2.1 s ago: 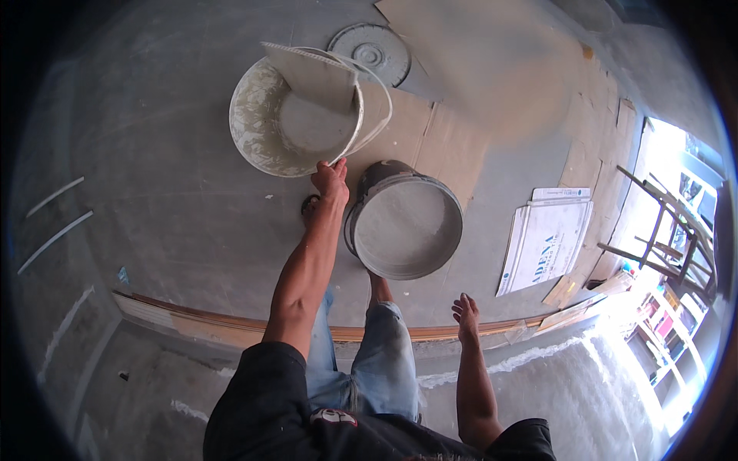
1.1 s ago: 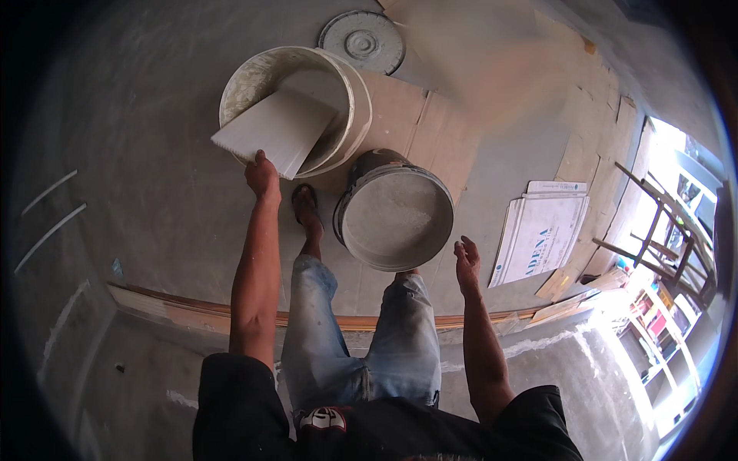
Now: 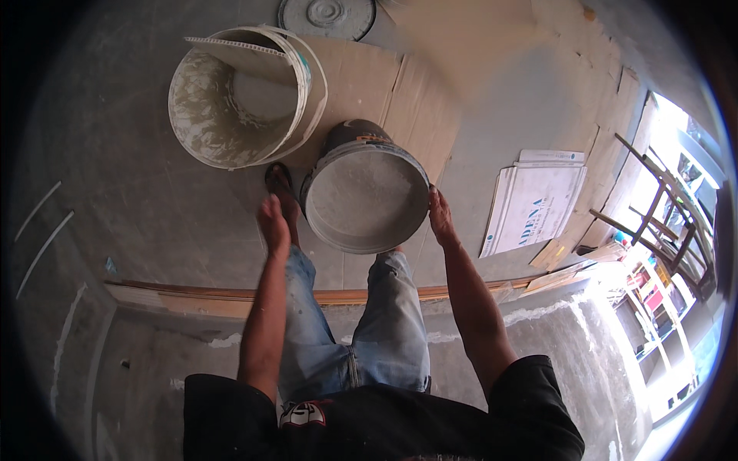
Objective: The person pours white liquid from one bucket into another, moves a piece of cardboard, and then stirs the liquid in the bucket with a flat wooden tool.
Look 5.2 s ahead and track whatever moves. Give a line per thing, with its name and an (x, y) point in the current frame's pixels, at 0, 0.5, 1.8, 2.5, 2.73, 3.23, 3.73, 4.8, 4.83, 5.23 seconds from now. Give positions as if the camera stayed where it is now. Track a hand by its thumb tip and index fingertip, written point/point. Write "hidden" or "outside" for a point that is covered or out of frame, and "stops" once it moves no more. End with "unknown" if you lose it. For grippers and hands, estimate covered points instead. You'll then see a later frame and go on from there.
dark gray bucket: (366, 192) (363, 194) (353, 226) (348, 213) (328, 201) (312, 195) (319, 189) (325, 183) (327, 183) (318, 184)
left hand: (273, 197)/(273, 198) (300, 229)/(311, 221) (274, 239)/(286, 233) (246, 188)/(266, 186) (236, 173)/(243, 169) (222, 168)/(238, 168) (226, 171)/(252, 168) (252, 209)/(268, 198) (254, 208)/(270, 198) (247, 214)/(255, 201)
right hand: (431, 190)/(429, 185) (427, 177)/(421, 181) (430, 218)/(414, 220) (441, 250)/(421, 236) (425, 240)/(405, 224) (388, 231)/(381, 217) (399, 224)/(398, 213) (405, 216)/(406, 208) (409, 215)/(408, 208) (403, 213)/(395, 211)

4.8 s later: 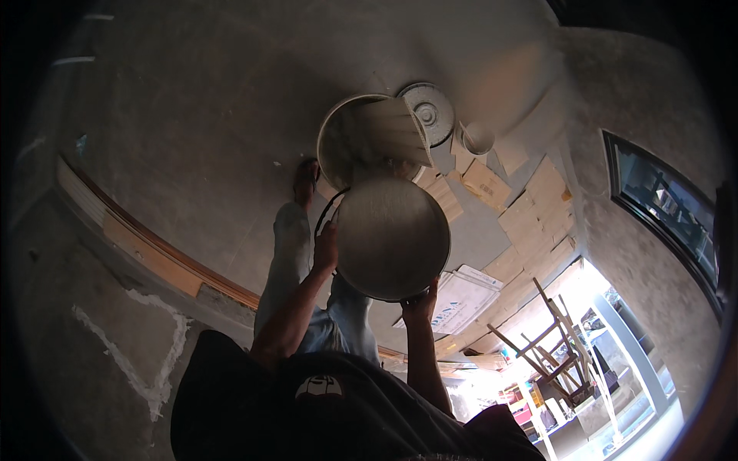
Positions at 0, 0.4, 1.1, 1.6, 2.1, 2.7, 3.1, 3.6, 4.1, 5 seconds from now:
right hand: (439, 279)/(421, 274) (433, 276)/(412, 272) (438, 272)/(416, 267) (439, 270)/(417, 265) (432, 272)/(418, 260) (440, 266)/(416, 261) (440, 266)/(419, 260) (440, 264)/(418, 259) stops

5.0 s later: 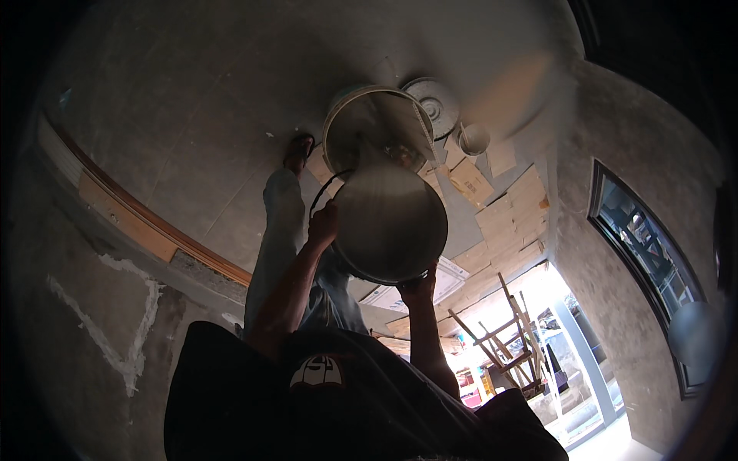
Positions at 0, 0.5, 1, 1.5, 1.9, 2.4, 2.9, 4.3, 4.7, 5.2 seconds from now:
right hand: (434, 259)/(414, 253) (435, 259)/(413, 253) (436, 257)/(415, 252) (437, 255)/(415, 251) (437, 254)/(418, 249) (436, 255)/(416, 251) (430, 259)/(422, 247) (439, 266)/(415, 262) (436, 269)/(410, 265) (434, 273)/(408, 269)

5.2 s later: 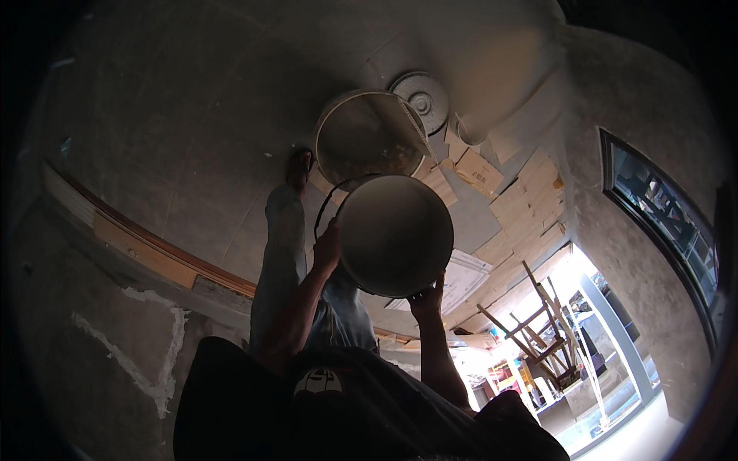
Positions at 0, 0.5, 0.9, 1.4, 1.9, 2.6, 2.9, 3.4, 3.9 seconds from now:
dark gray bucket: (394, 235) (392, 236) (393, 237) (393, 237) (393, 239) (393, 239) (395, 237) (399, 232) (402, 222)
left hand: (336, 225)/(336, 221) (338, 230)/(334, 222) (336, 228)/(336, 227) (337, 228)/(335, 227) (352, 235)/(338, 233) (355, 255)/(342, 237) (362, 254)/(349, 240) (370, 256)/(360, 238) (377, 254)/(365, 237)
right hand: (444, 272)/(419, 270) (443, 273)/(416, 269) (440, 276)/(415, 270) (440, 276)/(415, 270) (440, 276)/(415, 270) (439, 274)/(418, 263) (440, 269)/(422, 257) (442, 259)/(426, 247) (447, 241)/(431, 231)

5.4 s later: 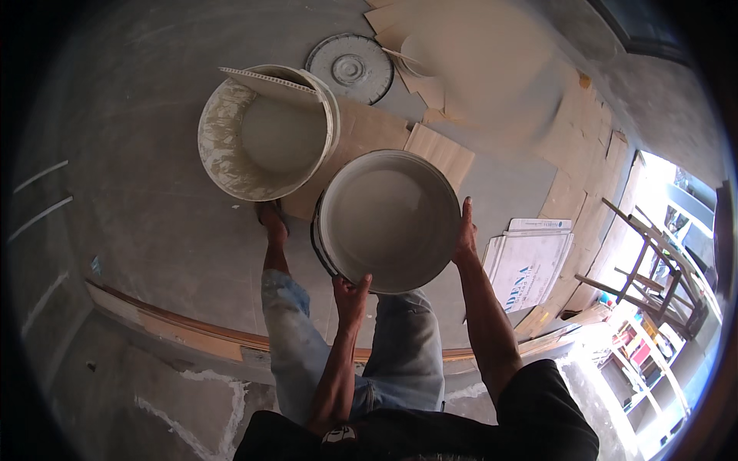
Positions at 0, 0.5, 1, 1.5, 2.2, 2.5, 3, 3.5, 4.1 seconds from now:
flat beige stirring board: (272, 88) (272, 88) (272, 88) (272, 88) (286, 120) (272, 139) (235, 143) (287, 131) (259, 156)
left hand: (368, 275)/(353, 268) (376, 265)/(359, 255) (380, 280)/(360, 269) (346, 275)/(330, 267) (203, 316)/(207, 314) (201, 317)/(208, 316) (210, 317)/(216, 316) (216, 290)/(222, 285) (210, 291)/(217, 288)
right hand: (471, 201)/(443, 206) (474, 200)/(447, 205) (469, 227)/(453, 226) (306, 110)/(315, 68) (293, 142)/(302, 125) (285, 144)/(296, 137) (241, 203)/(254, 157) (291, 140)/(313, 130) (266, 195)/(266, 168)

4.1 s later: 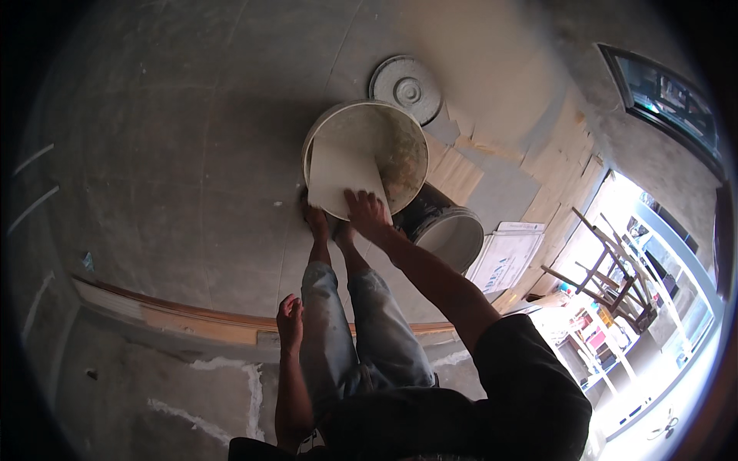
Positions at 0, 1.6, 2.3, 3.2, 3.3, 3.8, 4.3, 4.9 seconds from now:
flat beige stirring board: (345, 179) (386, 148) (371, 161) (352, 150) (361, 148) (363, 154) (355, 171) (371, 161)
left hand: (297, 301)/(294, 295) (288, 318)/(287, 316) (294, 324)/(296, 320) (291, 325)/(292, 322) (291, 326)/(293, 323) (290, 324)/(292, 322) stops
right hand: (350, 214)/(350, 190) (400, 144)/(392, 133) (385, 167)/(383, 165) (374, 162)/(370, 152) (382, 161)/(385, 153) (361, 172)/(370, 154) (364, 183)/(351, 173) (375, 166)/(383, 161)

